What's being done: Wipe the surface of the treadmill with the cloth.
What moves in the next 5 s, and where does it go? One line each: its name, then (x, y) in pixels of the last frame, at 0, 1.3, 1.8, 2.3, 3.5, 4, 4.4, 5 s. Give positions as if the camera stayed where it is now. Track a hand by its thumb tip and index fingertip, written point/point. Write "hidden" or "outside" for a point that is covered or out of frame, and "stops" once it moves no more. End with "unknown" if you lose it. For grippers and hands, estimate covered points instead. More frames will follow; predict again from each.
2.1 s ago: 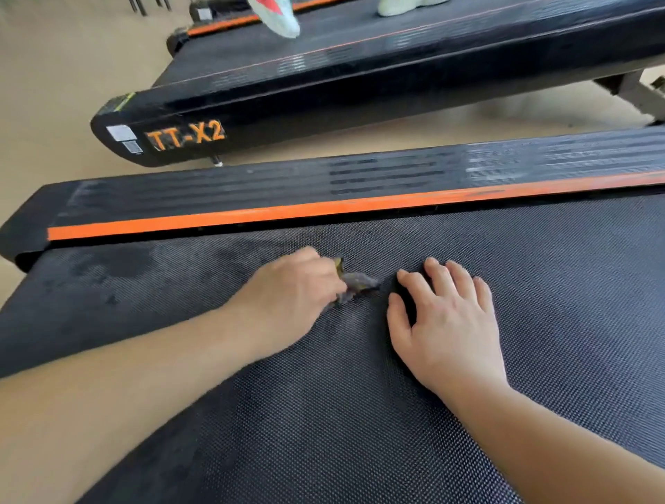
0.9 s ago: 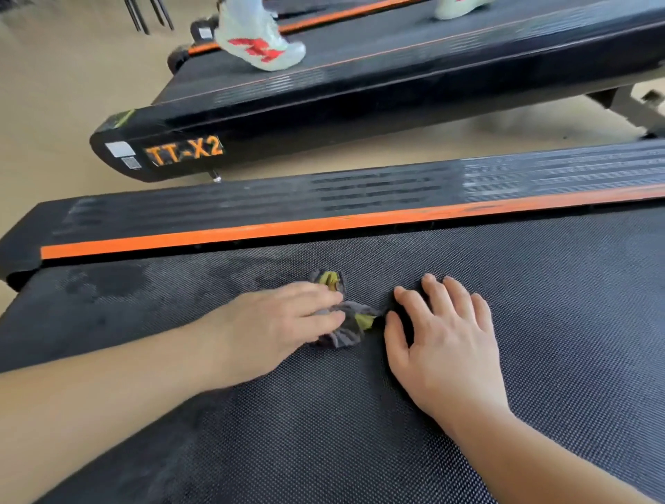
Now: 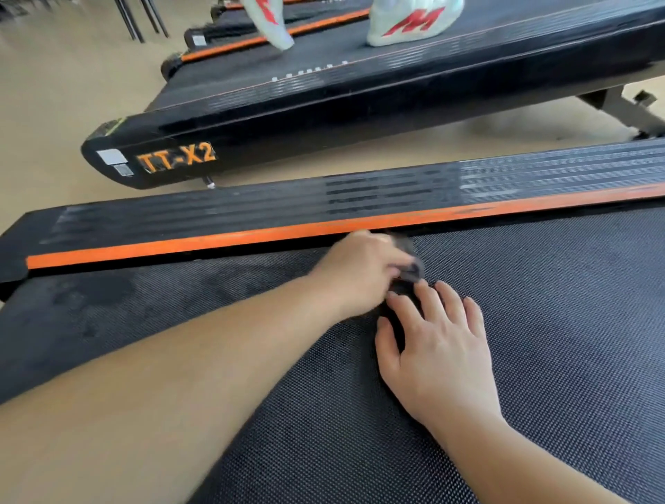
gray and yellow-green cloth: (403, 260) (300, 342) (288, 345) (229, 370) outside outside outside outside
left hand: (390, 268)/(409, 268) (284, 377)/(305, 388) (260, 368)/(279, 364) (205, 412)/(222, 412) outside outside outside outside
right hand: (387, 324)/(397, 310) (386, 322)/(396, 302) (385, 323)/(395, 301) (384, 322)/(394, 301) outside/(291, 486) outside/(289, 487) stops

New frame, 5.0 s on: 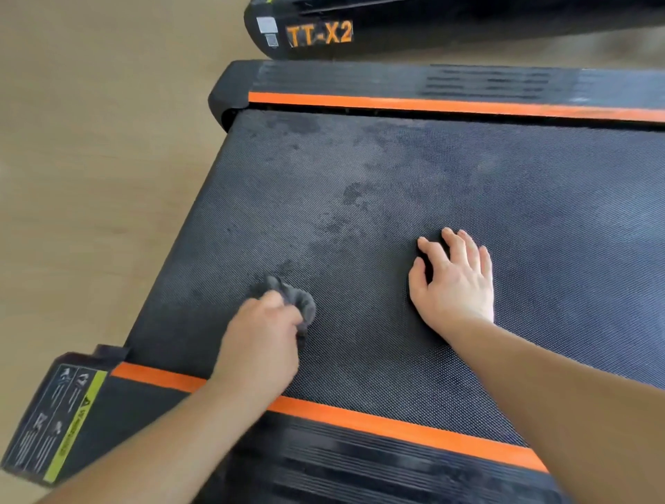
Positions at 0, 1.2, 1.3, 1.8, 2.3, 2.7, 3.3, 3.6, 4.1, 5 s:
gray and yellow-green cloth: (293, 303) (368, 265) (352, 250) (398, 282) (400, 269) (364, 174) (396, 204) (406, 236) (381, 190) (507, 156)
left hand: (287, 330)/(288, 337) (347, 264)/(345, 269) (352, 270)/(354, 277) (381, 294)/(377, 298) (385, 273)/(399, 257) (364, 192)/(359, 194) (385, 197)/(376, 205) (390, 245)/(384, 251) (365, 191)/(361, 199) (498, 159)/(491, 166)
right hand: (420, 261)/(425, 242) (421, 261)/(425, 241) (420, 260)/(425, 240) (421, 261)/(425, 242) (430, 256)/(430, 245) (433, 252)/(435, 228) (433, 250)/(434, 228) (432, 250)/(435, 227) (432, 250)/(434, 232) (483, 217)/(492, 202)

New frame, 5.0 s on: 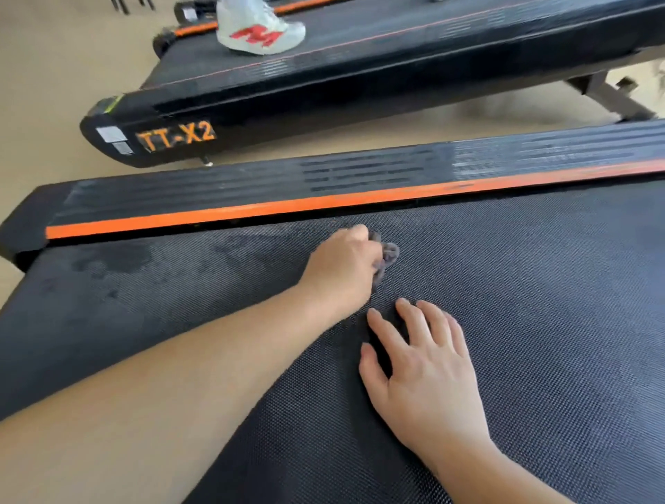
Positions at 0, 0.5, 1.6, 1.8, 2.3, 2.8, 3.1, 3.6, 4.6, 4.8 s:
gray and yellow-green cloth: (383, 257) (360, 229) (333, 287) (275, 290) (278, 333) (211, 247) (304, 236) (216, 229) (211, 233) (196, 228)
left hand: (374, 262)/(370, 270) (362, 228)/(354, 228) (323, 304)/(325, 308) (267, 310)/(270, 317) (265, 340)/(279, 331) (214, 244)/(206, 231) (301, 247)/(304, 238) (206, 237)/(216, 242) (195, 243)/(202, 250) (175, 244)/(184, 249)
right hand: (373, 349)/(382, 318) (371, 348)/(381, 317) (372, 347)/(381, 317) (369, 348)/(379, 318) (290, 303)/(300, 275) (265, 309)/(282, 286) stops

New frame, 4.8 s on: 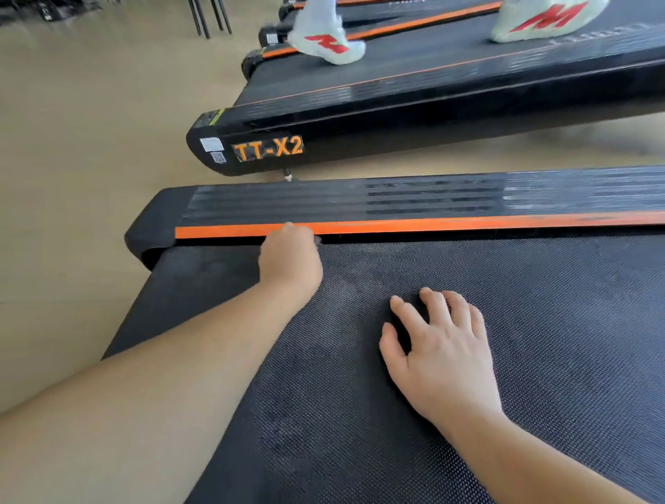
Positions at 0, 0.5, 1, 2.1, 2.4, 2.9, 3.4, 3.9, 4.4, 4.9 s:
gray and yellow-green cloth: (316, 240) (336, 251) (330, 267) (256, 278) (288, 306) (240, 306) (350, 463) outside outside outside
left hand: (296, 254)/(302, 260) (323, 264)/(336, 267) (316, 282)/(329, 288) (247, 289)/(259, 286) (267, 321)/(280, 321) (235, 324)/(248, 322) outside outside outside outside
right hand: (393, 329)/(403, 306) (394, 328)/(404, 305) (393, 328)/(403, 305) (392, 327)/(401, 305) (391, 326)/(401, 303) (391, 327)/(401, 303) (388, 327)/(395, 301) outside/(324, 469) stops

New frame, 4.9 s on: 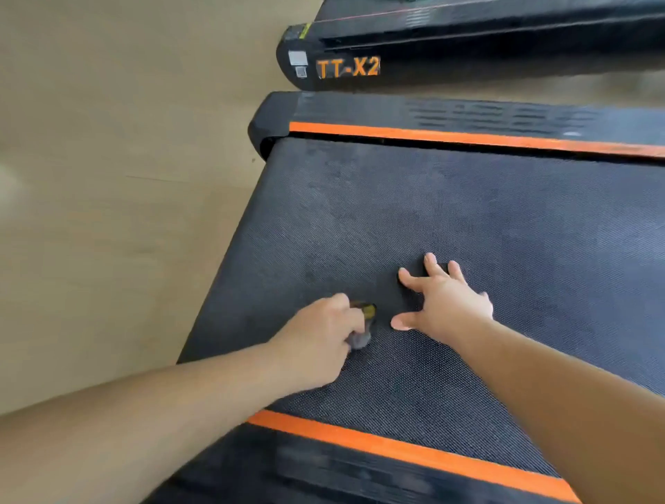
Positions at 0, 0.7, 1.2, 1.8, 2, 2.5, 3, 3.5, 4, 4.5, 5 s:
gray and yellow-green cloth: (359, 324) (274, 325) (235, 333) (282, 344) (268, 344) (258, 334) (271, 334) (314, 331) (300, 333) (280, 302) (295, 286)
left hand: (344, 341)/(355, 335) (263, 344)/(269, 329) (221, 356)/(225, 331) (274, 361)/(276, 343) (254, 351)/(259, 331) (260, 349)/(253, 320) (266, 354)/(274, 323) (307, 344)/(302, 338) (297, 341)/(295, 336) (280, 316)/(280, 308) (290, 305)/(289, 300)
right hand: (390, 324)/(397, 267) (388, 408)/(378, 340) (388, 406)/(381, 341) (388, 404)/(381, 336) (388, 406)/(380, 337) (386, 407)/(379, 338) (349, 412)/(358, 322) stops

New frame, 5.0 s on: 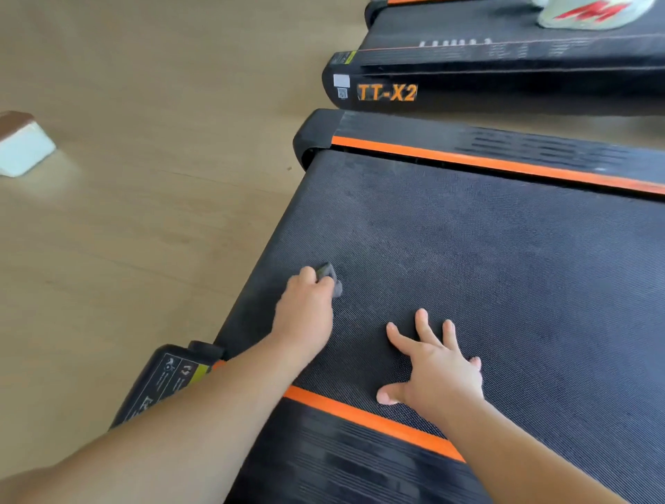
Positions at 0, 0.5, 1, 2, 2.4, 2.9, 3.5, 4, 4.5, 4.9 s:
gray and yellow-green cloth: (329, 281) (338, 315) (346, 286) (334, 268) (346, 256) (324, 221) (384, 238) (347, 226) (322, 217) (333, 215)
left hand: (323, 297)/(323, 292) (355, 287)/(349, 288) (351, 318)/(361, 290) (321, 271)/(318, 272) (328, 271)/(338, 258) (322, 237)/(322, 240) (383, 258)/(378, 260) (335, 234)/(336, 238) (332, 237)/(331, 238) (329, 231)/(330, 222)
right hand: (375, 395)/(387, 317) (374, 394)/(387, 316) (374, 385)/(390, 314) (391, 295)/(402, 273) (394, 296)/(403, 274) (432, 265)/(438, 255) stops

